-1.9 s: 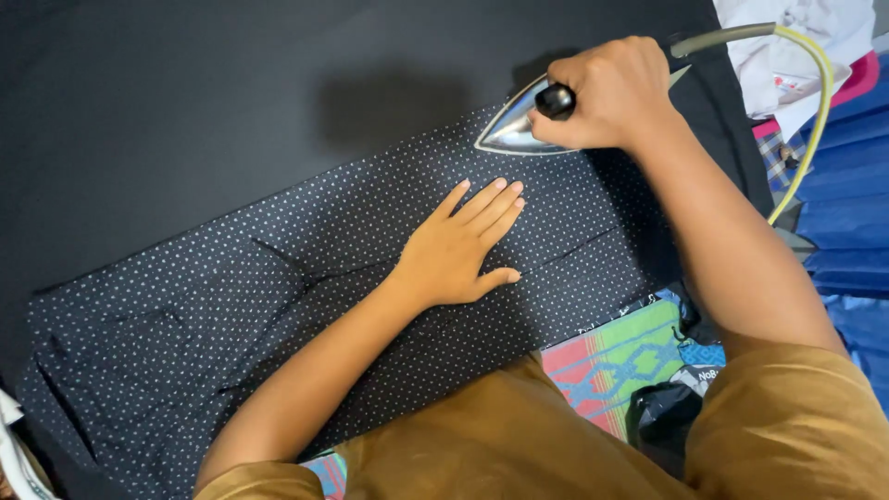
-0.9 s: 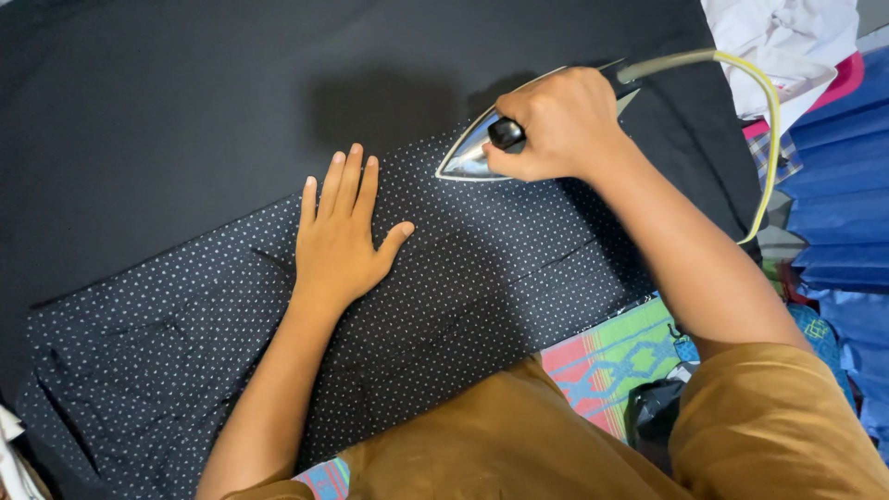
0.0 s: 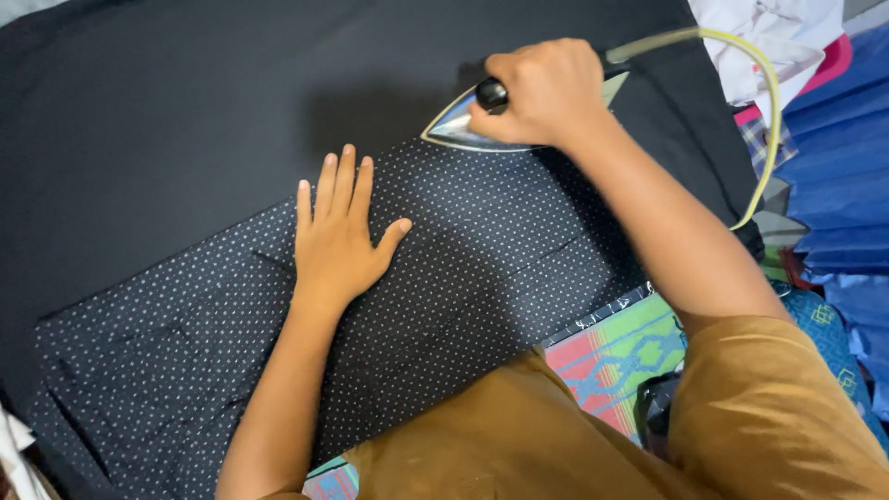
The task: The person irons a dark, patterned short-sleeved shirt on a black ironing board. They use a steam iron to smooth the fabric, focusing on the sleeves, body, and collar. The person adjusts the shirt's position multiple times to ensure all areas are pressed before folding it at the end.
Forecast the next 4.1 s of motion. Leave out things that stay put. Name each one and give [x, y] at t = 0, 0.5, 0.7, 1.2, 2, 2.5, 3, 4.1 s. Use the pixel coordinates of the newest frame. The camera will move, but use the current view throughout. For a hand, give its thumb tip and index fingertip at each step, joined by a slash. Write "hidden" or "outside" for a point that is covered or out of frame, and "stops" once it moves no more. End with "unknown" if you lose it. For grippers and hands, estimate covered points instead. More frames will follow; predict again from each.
steam iron with black handle: [522, 106] [517, 127] [497, 120] [511, 107] [570, 109] [461, 151] [399, 189] [328, 210]
left hand: [407, 220]/[365, 158] [407, 221]/[365, 159] [406, 225]/[363, 158] [412, 215]/[353, 148] [411, 221]/[350, 155] [284, 228]/[231, 177] [214, 277]/[157, 231] [127, 266]/[33, 240]
right hand: [474, 105]/[510, 93] [474, 130]/[510, 121] [447, 118]/[479, 99] [460, 102]/[495, 86] [534, 107]/[576, 104] [415, 167]/[455, 143] [347, 202]/[387, 184] [259, 229]/[319, 207]

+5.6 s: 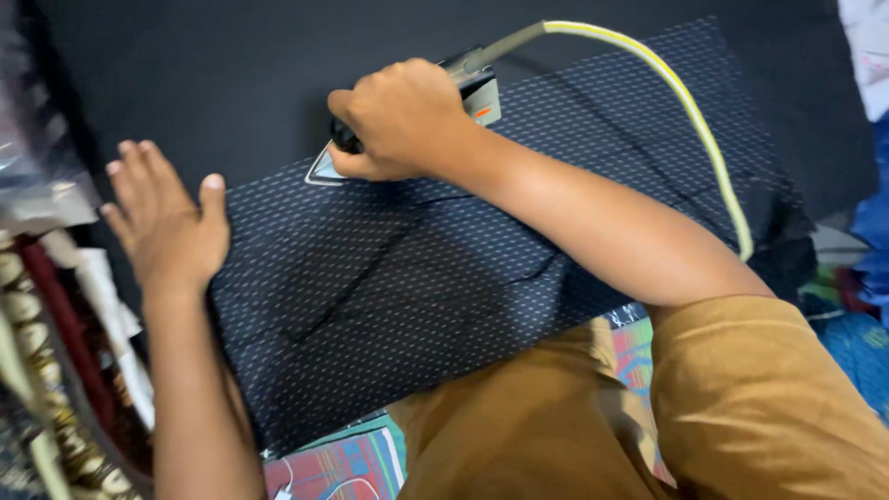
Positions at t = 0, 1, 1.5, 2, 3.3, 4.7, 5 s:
steam iron with black handle: [400, 128] [631, 82] hidden hidden [852, 81] stops
dark dotted short-sleeved shirt: [472, 239] [472, 239] [472, 239] [472, 239] [505, 202] [471, 191] [454, 206]
left hand: [212, 182]/[143, 147] [277, 159]/[225, 114] [300, 151]/[249, 105] [290, 153]/[242, 108] [250, 198]/[237, 174] [221, 148]/[214, 142] [268, 172]/[203, 138]
right hand: [331, 146]/[368, 122] [587, 68]/[629, 55] unknown

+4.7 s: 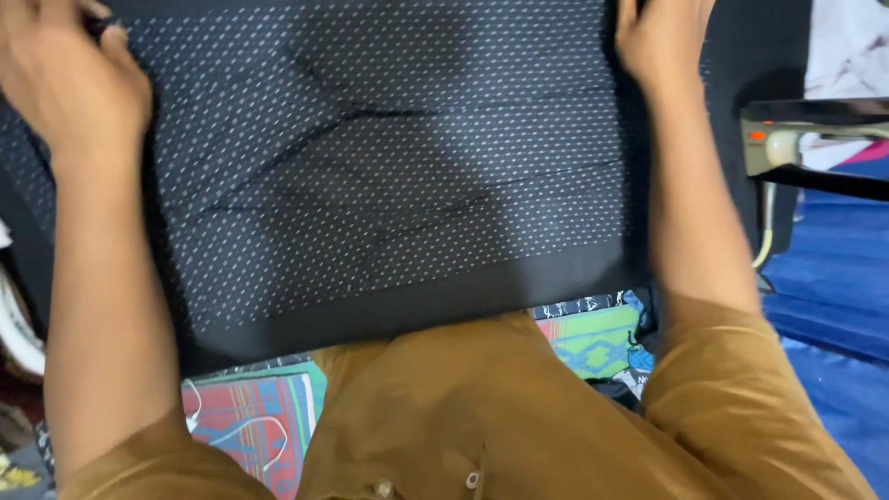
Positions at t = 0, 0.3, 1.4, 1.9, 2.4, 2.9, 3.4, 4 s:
dark dotted short-sleeved shirt: [382, 153] [367, 170] [363, 165] [373, 158] [316, 171] [268, 213] [278, 195] [302, 179]
left hand: [111, 34]/[99, 23] [160, 77]/[64, 6] [481, 134]/[441, 52] [561, 163]/[552, 89] [558, 140]/[559, 83] [451, 52]/[487, 24] [474, 54]/[470, 58] [473, 47]/[445, 46]

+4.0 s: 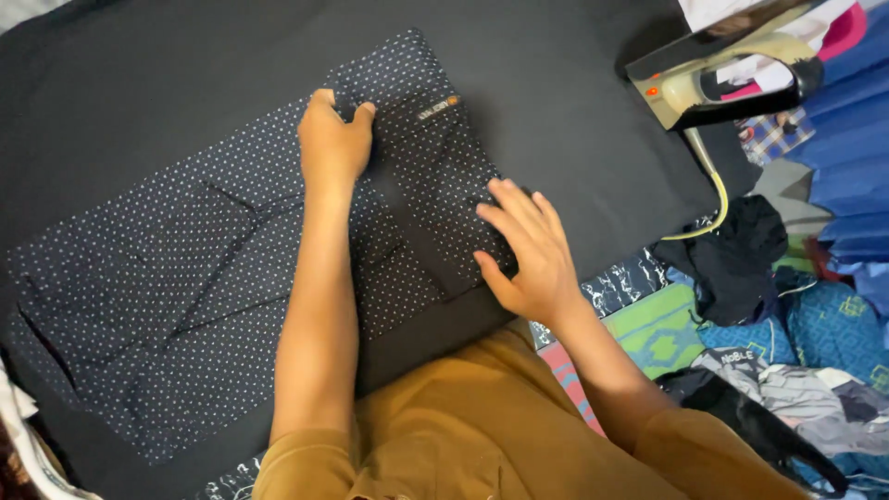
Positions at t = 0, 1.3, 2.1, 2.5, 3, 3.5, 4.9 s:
steam iron with black handle: [729, 69] [729, 69] [729, 69] [714, 23] [570, 59] [490, 90] [459, 73]
dark dotted short-sleeved shirt: [264, 250] [293, 246] stops
left hand: [365, 101]/[345, 109] [483, 107]/[456, 45] [411, 85]/[386, 47] [408, 78]/[380, 36] [388, 66]/[378, 41] [387, 80]/[375, 55] [371, 79]/[368, 68]
right hand: [478, 252]/[479, 212] [482, 259]/[520, 200] [726, 139]/[763, 126] [776, 39]/[745, 43] [562, 25]/[590, 20] [470, 44]/[506, 52] [428, 54]/[468, 44]

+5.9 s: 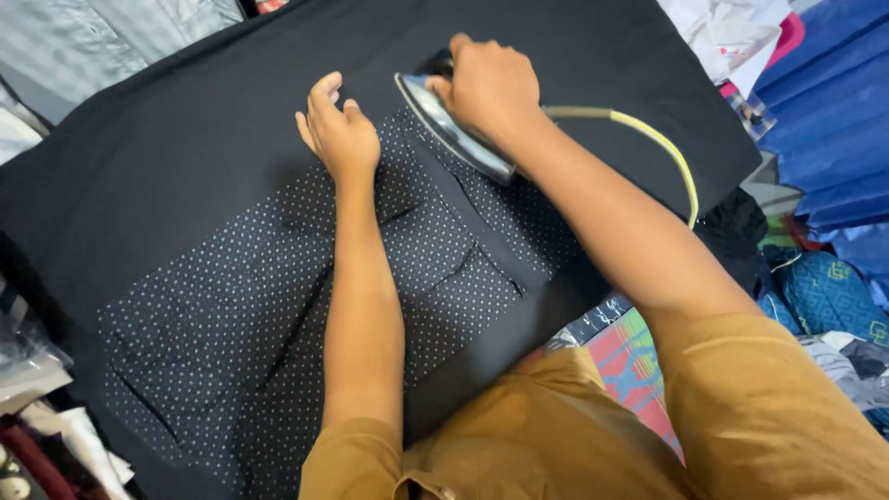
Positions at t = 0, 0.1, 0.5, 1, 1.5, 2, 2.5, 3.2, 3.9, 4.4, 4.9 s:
steam iron with black handle: [461, 119] [456, 113] [450, 94] [460, 88] [478, 93] [488, 91] [494, 76] [523, 164] [518, 197] [536, 206] [547, 192]
left hand: [350, 109]/[337, 77] [354, 107]/[341, 76] [408, 119]/[345, 73] [413, 124]/[338, 71] [403, 130]/[343, 74] [403, 122]/[345, 72] [377, 106]/[385, 106] [373, 101]/[367, 106] [372, 101]/[363, 107] [372, 96]/[365, 103] [373, 99]/[365, 100]
right hand: [423, 82]/[460, 65] [422, 78]/[458, 62] [416, 51]/[451, 35] [428, 44]/[463, 34] [451, 47]/[488, 38] [463, 50]/[504, 41] [469, 36]/[510, 29] [495, 148]/[533, 136] [494, 217]/[527, 202] [517, 242]/[544, 224] [521, 225]/[555, 211]

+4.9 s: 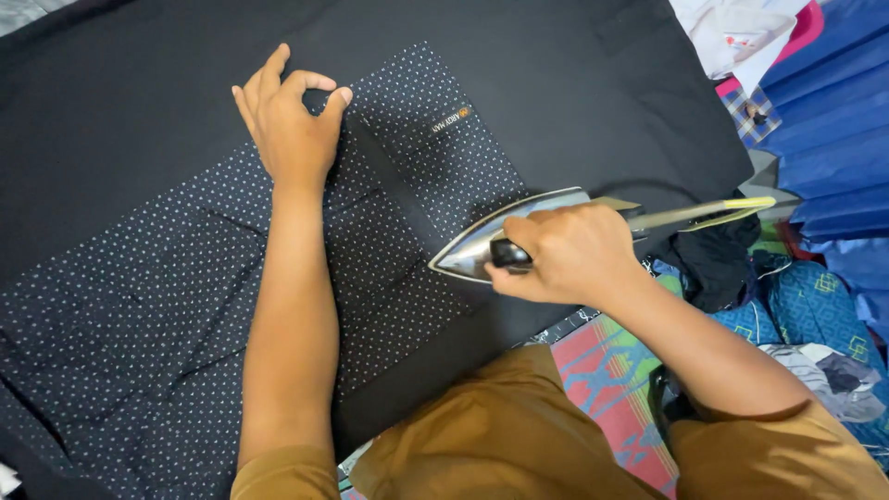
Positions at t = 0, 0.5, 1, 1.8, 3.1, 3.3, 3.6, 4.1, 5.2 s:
steam iron with black handle: [525, 242] [550, 194] [538, 186] [592, 133] [710, 74] stops
dark dotted short-sleeved shirt: [261, 281] [261, 281] [261, 281] [261, 281] [261, 281] [261, 281] [261, 281] [241, 310] [247, 327]
left hand: [345, 96]/[335, 95] [339, 101]/[350, 93] [349, 94]/[345, 84] [342, 91]/[331, 73] [341, 97]/[330, 76] [338, 95]/[328, 75] [338, 92]/[325, 71] [329, 103]/[318, 82] [377, 100]/[359, 80]
right hand: [493, 267]/[531, 255] [524, 155]/[575, 157] [520, 145]/[569, 137] [585, 98]/[624, 90] [745, 107]/[766, 97] [722, 111]/[794, 102] [656, 184]/[690, 171] [490, 192]/[506, 187] [532, 241]/[531, 220]

